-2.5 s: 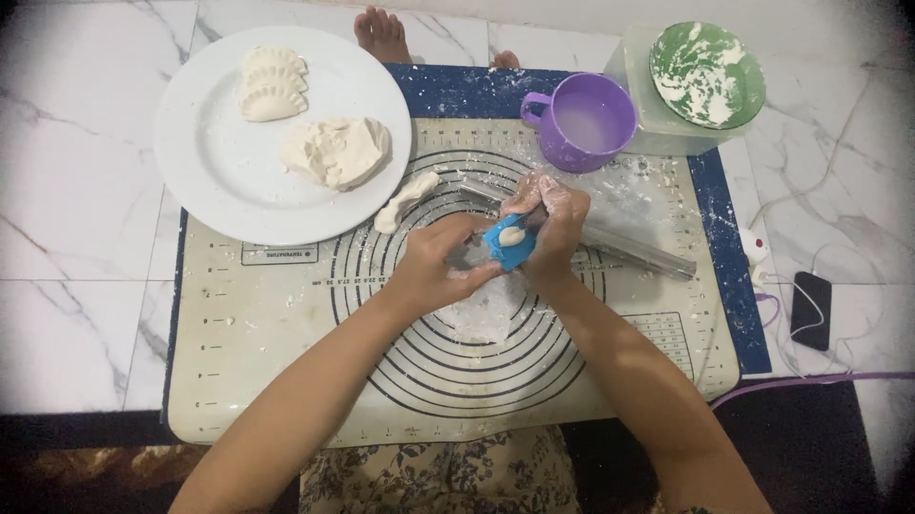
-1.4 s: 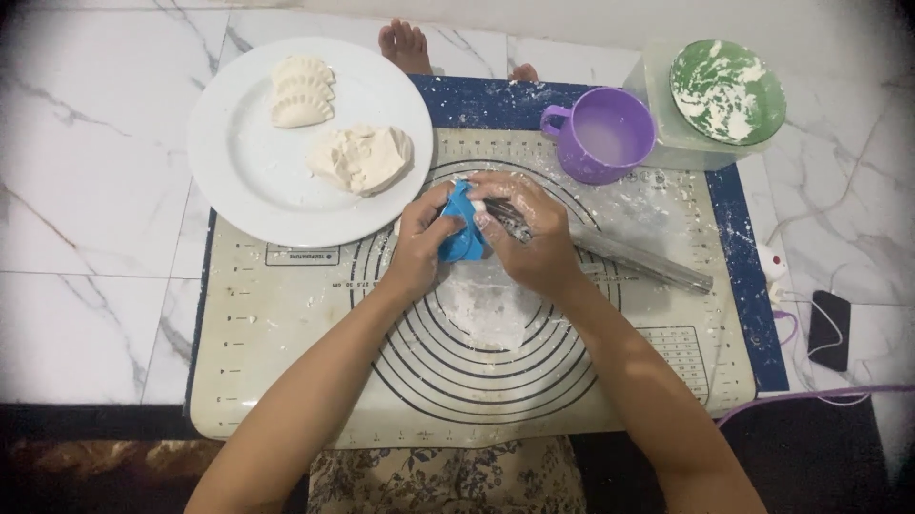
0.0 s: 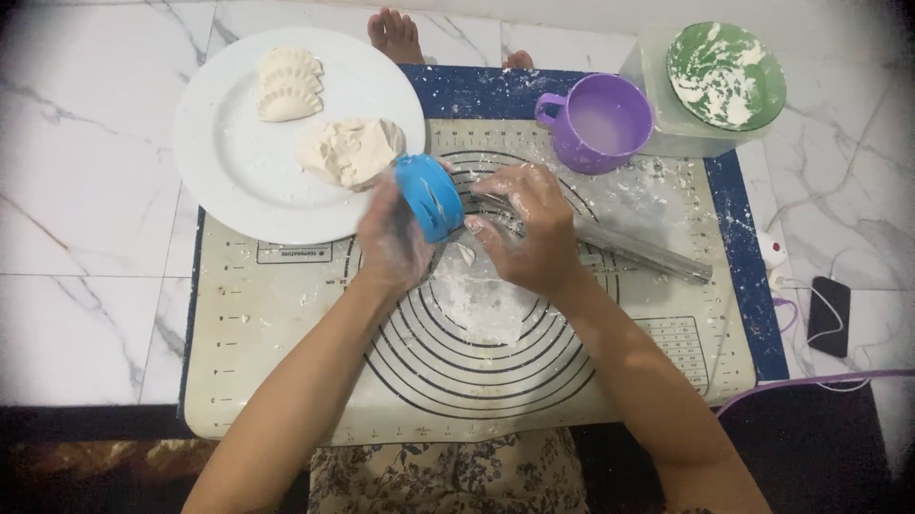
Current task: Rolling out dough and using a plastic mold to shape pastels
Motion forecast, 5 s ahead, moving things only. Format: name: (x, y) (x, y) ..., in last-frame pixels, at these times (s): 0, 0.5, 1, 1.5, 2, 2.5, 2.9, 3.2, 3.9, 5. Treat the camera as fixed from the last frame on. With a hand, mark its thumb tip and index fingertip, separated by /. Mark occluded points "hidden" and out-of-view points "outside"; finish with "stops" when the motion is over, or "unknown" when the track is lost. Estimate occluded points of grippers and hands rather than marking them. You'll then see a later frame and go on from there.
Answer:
blue plastic pastel mold: (429, 197) (442, 200) (446, 204) (477, 192) (450, 185) (450, 185) (461, 183) (485, 200) (484, 210) (482, 222)
small pastel dough piece: hidden (451, 207) (455, 211) (483, 190) hidden hidden hidden hidden hidden hidden
left hand: (391, 170)/(434, 168) (433, 192)/(461, 169) (434, 200)/(460, 164) (478, 219)/(476, 157) (479, 208)/(460, 176) (478, 196)/(465, 175) (478, 198)/(470, 172) (494, 227)/(489, 191) (496, 240)/(489, 214) (498, 238)/(488, 217)
right hand: (468, 215)/(474, 195) (475, 207)/(476, 202) (480, 205)/(479, 208) (507, 169)/(504, 169) (472, 191)/(483, 159) (479, 181)/(474, 170) (491, 162)/(477, 156) (531, 162)/(500, 189) (521, 167)/(498, 186) (505, 166)/(512, 211)

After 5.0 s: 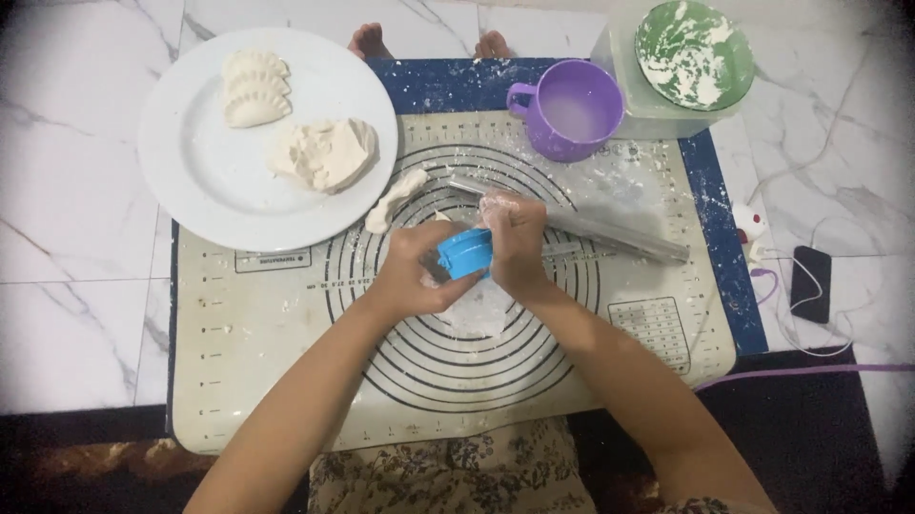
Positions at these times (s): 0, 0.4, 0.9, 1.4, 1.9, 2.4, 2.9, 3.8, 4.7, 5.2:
blue plastic pastel mold: (466, 253) (441, 202) (420, 209) (427, 209) (437, 208) (390, 195) (388, 200) (416, 208) (393, 215) (398, 218)
small pastel dough piece: hidden hidden hidden hidden (440, 218) (392, 204) (403, 205) (419, 208) (405, 219) (417, 228)
clear plastic scraper: (559, 248) (559, 248) (559, 248) (559, 248) (559, 248) hidden hidden (479, 206) (453, 217) (453, 215)
left hand: (483, 269)/(472, 248) (443, 207)/(427, 174) (413, 210)/(430, 173) (418, 210)/(448, 185) (415, 215)/(442, 190) (370, 193)/(373, 166) (384, 197)/(377, 157) (393, 219)/(406, 178) (388, 199)/(379, 209) (411, 203)/(404, 202)
right hand: (487, 197)/(496, 241) (473, 213)/(470, 209) (428, 247)/(444, 215) (449, 244)/(452, 224) (485, 213)/(470, 218) (483, 271)/(490, 256) (486, 286)/(483, 273) (483, 214)/(487, 231) (465, 234)/(472, 228) (467, 235)/(477, 224)

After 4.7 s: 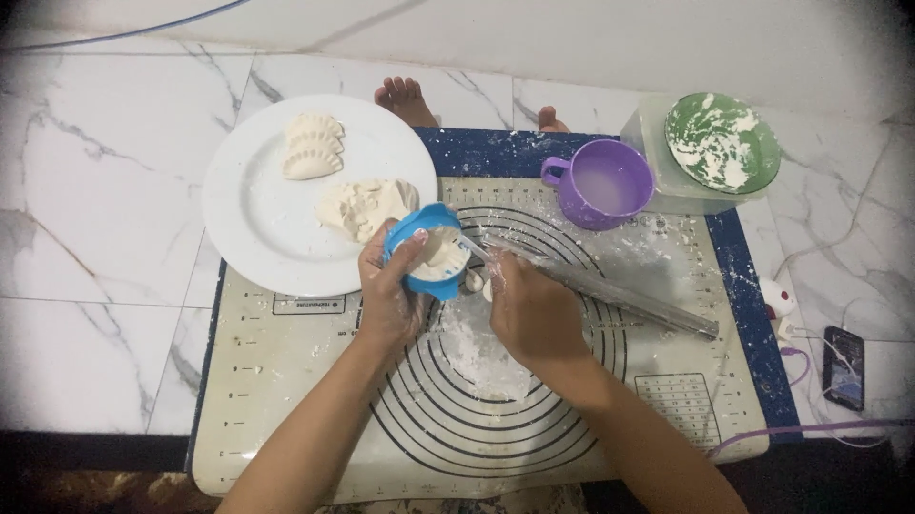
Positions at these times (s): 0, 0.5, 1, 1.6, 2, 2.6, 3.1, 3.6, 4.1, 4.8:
blue plastic pastel mold: (427, 251) (435, 257) (434, 261) (433, 264) (442, 267) (445, 270) (446, 276) (451, 284) (450, 288) (453, 296)
small pastel dough piece: (439, 256) (452, 267) (450, 268) (438, 271) (448, 275) (448, 274) (449, 280) (453, 287) (456, 293) (456, 306)
clear plastic scraper: (483, 254) (483, 252) (484, 251) (477, 254) (477, 256) (482, 257) (484, 261) (486, 265) (488, 262) (500, 282)
left hand: (424, 236)/(415, 245) (449, 244)/(441, 241) (433, 242)/(429, 243) (404, 239)/(423, 245) (417, 246)/(430, 250) (454, 269)/(432, 238) (424, 238)/(430, 246) (440, 245)/(437, 255) (449, 248)/(453, 260) (427, 232)/(471, 263)

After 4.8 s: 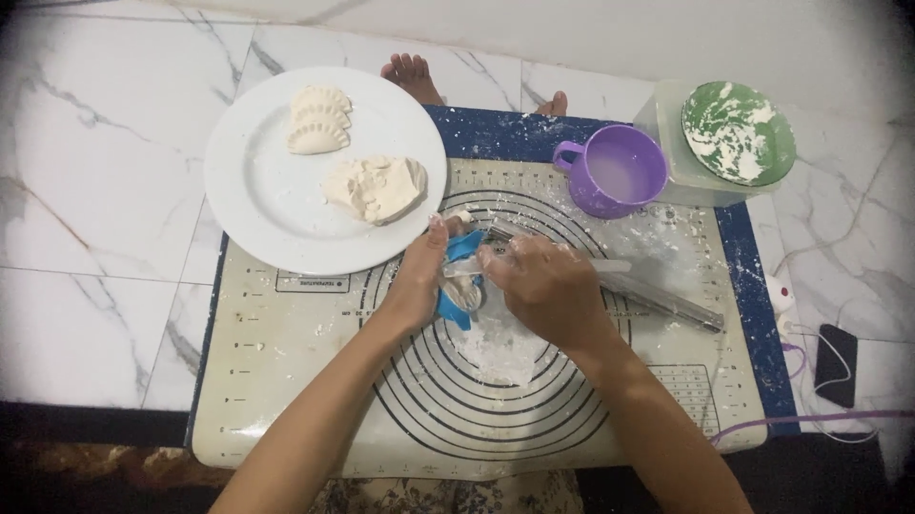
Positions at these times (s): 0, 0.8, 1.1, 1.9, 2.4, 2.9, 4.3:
left hand: (436, 212)/(478, 246) (422, 210)/(458, 248) (456, 231)/(476, 243) (444, 223)/(465, 232) (445, 229)/(467, 235) (443, 231)/(465, 238) (429, 240)/(450, 232)
right hand: (499, 255)/(492, 257) (504, 254)/(517, 272) (506, 260)/(511, 270) (500, 264)/(505, 279) (500, 267)/(502, 278) (503, 270)/(503, 279) (513, 245)/(524, 247)

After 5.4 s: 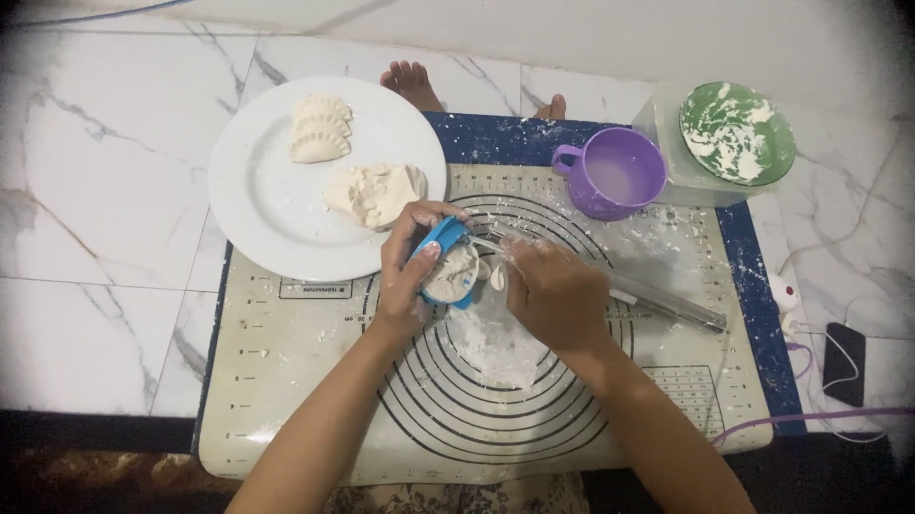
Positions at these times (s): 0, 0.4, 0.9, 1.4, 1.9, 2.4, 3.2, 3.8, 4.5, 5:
blue plastic pastel mold: (448, 263) (446, 263) (442, 258) (452, 273) (452, 266) (458, 274) (453, 273) (422, 248) (474, 260) (494, 238)
small pastel dough piece: (453, 273) (452, 273) (445, 268) (456, 284) (454, 276) (459, 287) (455, 292) (428, 265) (469, 278) (484, 252)
clear plastic scraper: (497, 248) (489, 250) (490, 249) (496, 261) (494, 252) (503, 266) (504, 272) (478, 272) (529, 275) (552, 272)
left hand: (435, 246)/(440, 236) (432, 247)/(434, 236) (422, 238)/(430, 224) (448, 255)/(458, 240) (435, 245)/(447, 230) (454, 254)/(468, 242) (447, 251)/(462, 236) (394, 228)/(409, 215) (451, 240)/(482, 237) (488, 257)/(483, 231)
right hand: (506, 250)/(514, 252) (501, 257)/(506, 260) (505, 253)/(510, 257) (503, 261)/(510, 266) (512, 251)/(519, 264) (498, 266)/(500, 269) (499, 273)/(488, 273) (474, 278)/(466, 271) (488, 258)/(508, 240) (513, 250)/(536, 228)

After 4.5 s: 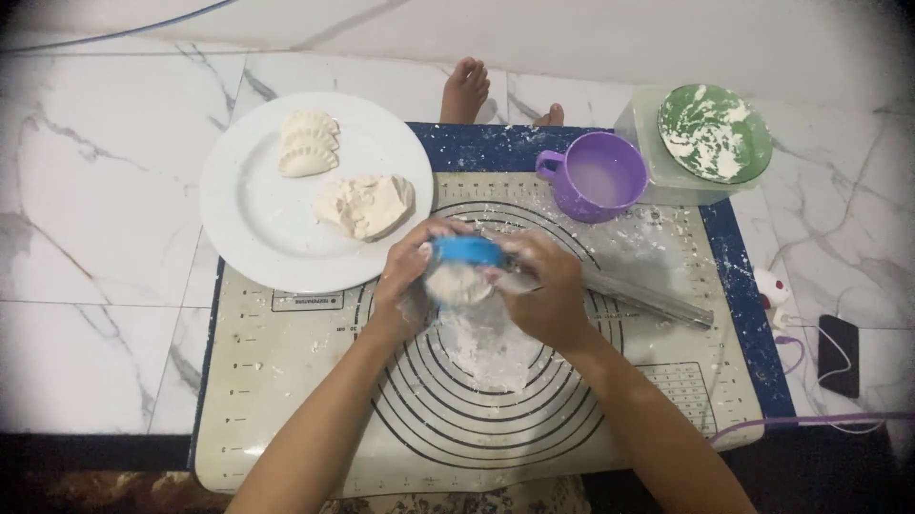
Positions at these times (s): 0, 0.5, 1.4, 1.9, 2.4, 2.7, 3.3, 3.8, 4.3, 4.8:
blue plastic pastel mold: (463, 266) (483, 243) (483, 237) (487, 236) (488, 235) (490, 232) (464, 217) (467, 220) (477, 227) (484, 228)
small pastel dough piece: (459, 283) (473, 257) (476, 253) (480, 257) (481, 259) (483, 255) (461, 238) (466, 242) (471, 250) (481, 251)
clear plastic scraper: (518, 278) (540, 275) (533, 262) (540, 257) (559, 247) (556, 242) (530, 246) (506, 277) (518, 281) (535, 252)
left hand: (439, 247)/(470, 243) (479, 263)/(473, 238) (483, 259)/(478, 227) (488, 262)/(481, 237) (487, 262)/(481, 235) (478, 251)/(477, 232) (457, 230)/(452, 220) (465, 236)/(457, 229) (474, 250)/(466, 234) (474, 253)/(470, 241)
right hand: (477, 264)/(495, 245) (501, 255)/(522, 232) (513, 239)/(524, 247) (509, 240)/(518, 233) (515, 241)/(525, 232) (516, 238)/(524, 229) (499, 240)/(511, 230) (496, 240)/(513, 243) (492, 254)/(493, 258) (491, 247)/(516, 239)

